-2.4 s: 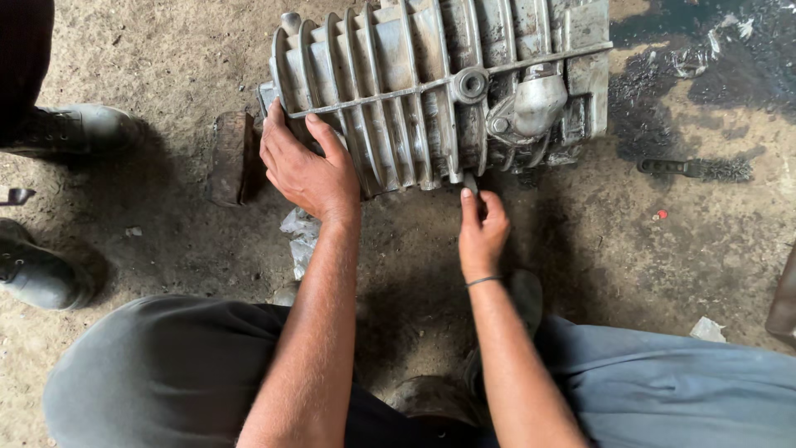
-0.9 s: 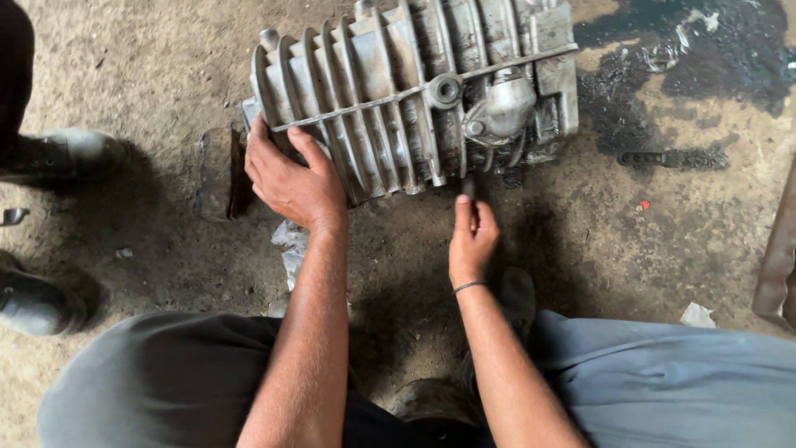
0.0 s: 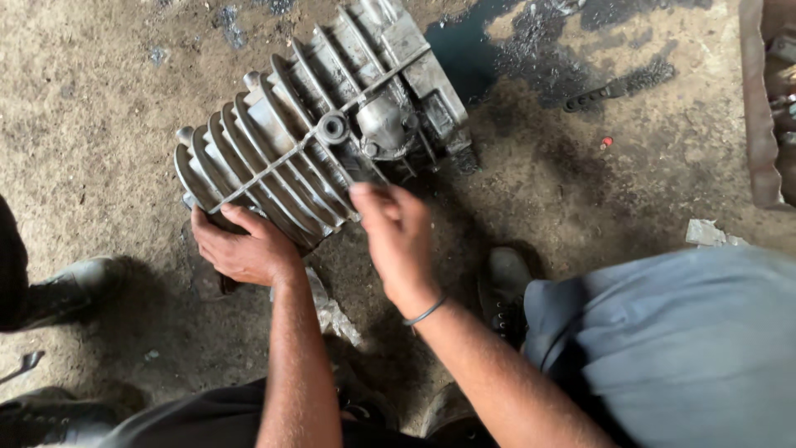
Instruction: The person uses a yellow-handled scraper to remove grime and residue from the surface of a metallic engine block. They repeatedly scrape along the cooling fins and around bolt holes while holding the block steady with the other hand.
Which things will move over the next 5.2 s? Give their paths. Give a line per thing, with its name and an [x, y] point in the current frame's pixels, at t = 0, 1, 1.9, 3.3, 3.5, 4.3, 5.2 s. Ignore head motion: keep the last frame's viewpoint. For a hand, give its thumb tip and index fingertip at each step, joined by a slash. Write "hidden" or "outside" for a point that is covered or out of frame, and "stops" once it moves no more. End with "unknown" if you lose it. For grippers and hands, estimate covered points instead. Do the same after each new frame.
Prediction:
ribbed metal engine block: [323, 134] [301, 125] [288, 137] [264, 133] stops
yellow-handled scraper blade: [361, 174] hidden hidden outside outside outside outside
right hand: [367, 192]/[372, 217] [445, 198]/[443, 206] [525, 91]/[499, 79] [443, 5]/outside [409, 32]/[411, 31] [357, 33]/[341, 21] [383, 9]/[382, 9]

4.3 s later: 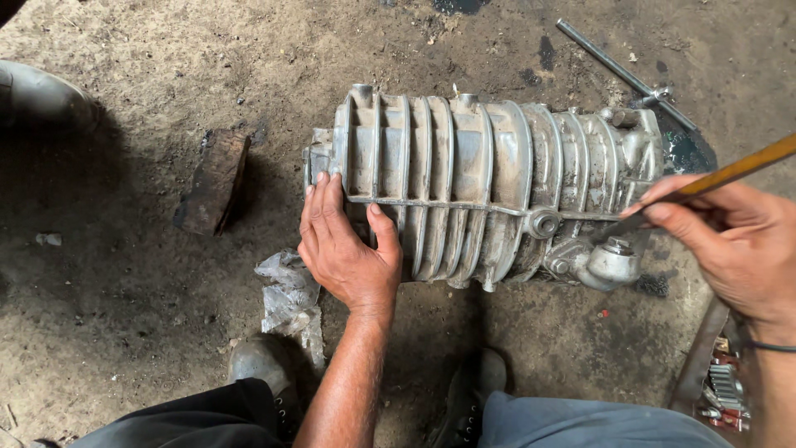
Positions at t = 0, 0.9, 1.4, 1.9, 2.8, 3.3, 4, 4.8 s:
ribbed metal engine block: [485, 189] [487, 187] [486, 193] [488, 191] [487, 190] [487, 191] [489, 194] [480, 212]
yellow-handled scraper blade: [715, 180] [722, 204] [719, 260] [734, 213] [723, 246] [717, 225] [733, 170] [788, 194]
right hand: [655, 213]/[651, 191] [677, 211]/[674, 207] [640, 230]/[637, 213] [668, 220]/[677, 202] [660, 232]/[660, 224] [652, 225]/[645, 215] [677, 207]/[681, 196] [692, 197]/[683, 182]

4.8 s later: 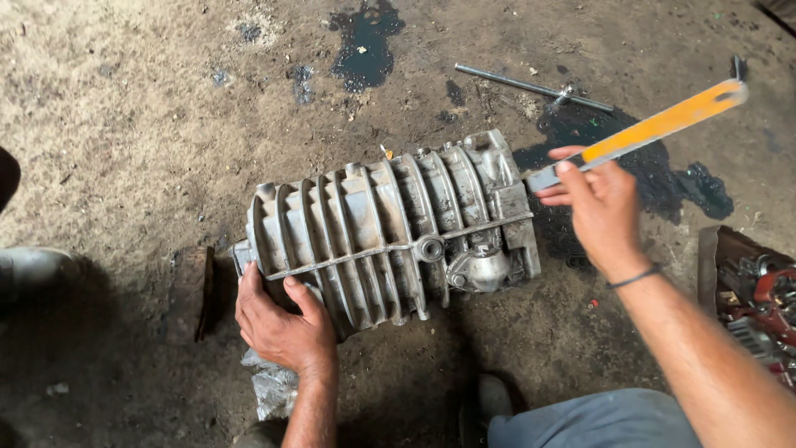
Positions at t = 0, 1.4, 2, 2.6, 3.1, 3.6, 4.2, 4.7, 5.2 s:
ribbed metal engine block: [392, 239] [392, 240] [386, 231] [382, 225] [377, 225] [383, 232] [381, 241] [370, 237] [368, 236]
yellow-handled scraper blade: [634, 137] [649, 141] [581, 179] [555, 197] [580, 191] [596, 200] [580, 182] [591, 171] [545, 171]
left hand: [290, 277]/[251, 265] [292, 278]/[252, 265] [292, 274]/[252, 260] [292, 271]/[251, 256] [291, 269]/[250, 253] [290, 274]/[250, 259] [287, 292]/[244, 284] [270, 287]/[225, 281] [266, 289]/[220, 285]
right hand: [563, 167]/[555, 155] [613, 144]/[605, 141] [525, 210]/[525, 195] [514, 215]/[505, 202] [551, 203]/[541, 200] [529, 225]/[520, 211] [525, 214]/[512, 208] [546, 224]/[534, 214] [525, 218]/[513, 213]

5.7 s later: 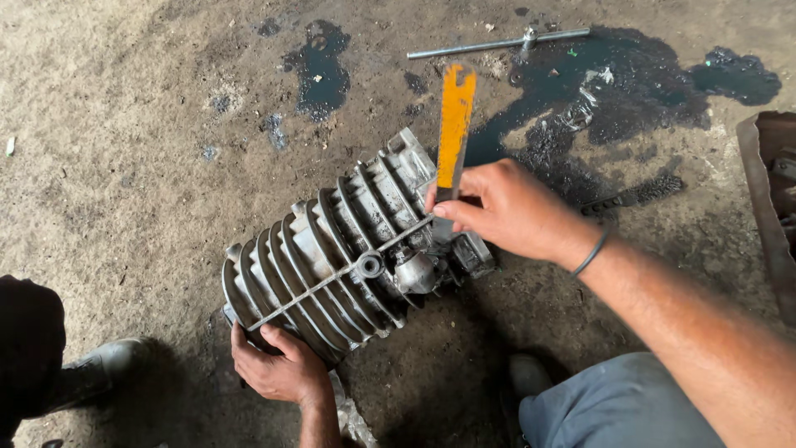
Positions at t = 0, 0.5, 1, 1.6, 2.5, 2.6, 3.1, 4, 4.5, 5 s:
ribbed metal engine block: [352, 251] [349, 251] [351, 254] [339, 262] [343, 254] [342, 251] [340, 255] [338, 255] [337, 255] [335, 245]
yellow-handled scraper blade: [453, 147] [458, 136] [446, 131] [397, 183] [430, 118] [428, 124] [428, 167] [462, 198] [504, 178] [602, 123]
right hand: [444, 212]/[437, 206] [440, 198]/[431, 194] [431, 199]/[425, 192] [405, 201]/[406, 195] [426, 188]/[430, 185] [421, 194]/[426, 194] [433, 227]/[435, 226] [446, 251]/[443, 243] [444, 222]/[443, 218] [489, 153]/[484, 142]

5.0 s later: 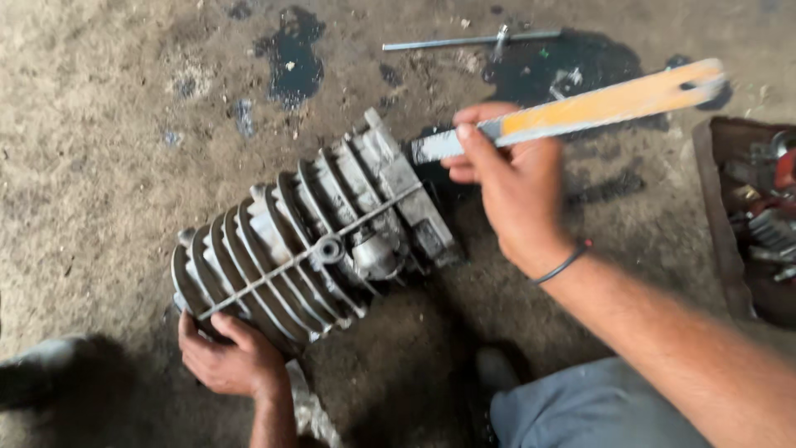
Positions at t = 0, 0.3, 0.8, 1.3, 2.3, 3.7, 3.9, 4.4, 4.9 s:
ribbed metal engine block: [311, 239] [319, 243] [324, 247] [297, 250] [276, 262] [284, 259] [283, 257] [287, 251] [298, 248]
yellow-handled scraper blade: [572, 115] [497, 144] [500, 95] [493, 40] [281, 211] [375, 141] [401, 132] [435, 151] [438, 147]
left hand: [219, 320]/[191, 323] [226, 314]/[197, 316] [236, 310]/[201, 309] [239, 306]/[203, 303] [247, 299]/[207, 298] [251, 298]/[213, 299] [250, 299]/[214, 299] [246, 301]/[210, 302] [242, 304]/[208, 303]
right hand: [467, 142]/[463, 132] [444, 179]/[439, 169] [452, 136]/[446, 136] [471, 53]/[472, 44] [300, 248]/[291, 238] [375, 201]/[365, 195] [390, 183]/[379, 173] [405, 190]/[398, 175] [405, 180]/[398, 168]

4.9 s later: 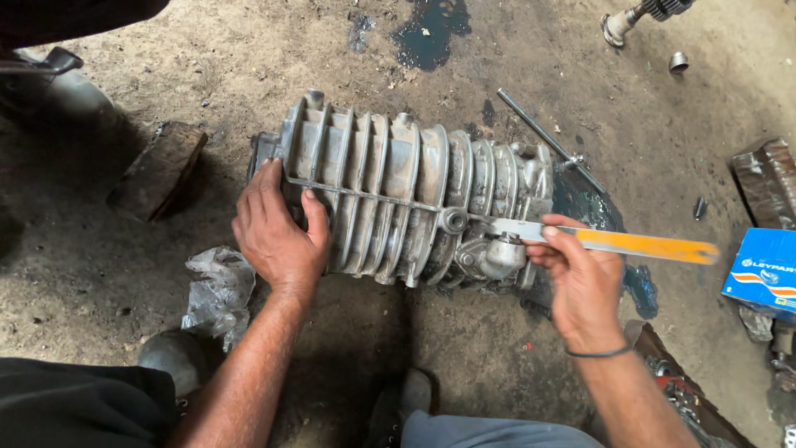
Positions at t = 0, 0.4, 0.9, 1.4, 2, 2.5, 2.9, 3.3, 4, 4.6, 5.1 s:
yellow-handled scraper blade: [603, 240] [596, 234] [597, 238] [599, 233] [639, 239] [613, 254] [573, 284] [572, 278] [624, 265] [665, 254] [613, 247]
right hand: [549, 235]/[545, 222] [530, 230]/[529, 220] [523, 233]/[522, 222] [555, 228]/[550, 215] [596, 225]/[592, 218] [574, 260]/[563, 252] [540, 286]/[533, 277] [551, 274]/[543, 261] [617, 263]/[603, 254] [660, 253]/[654, 241] [606, 245]/[593, 237]

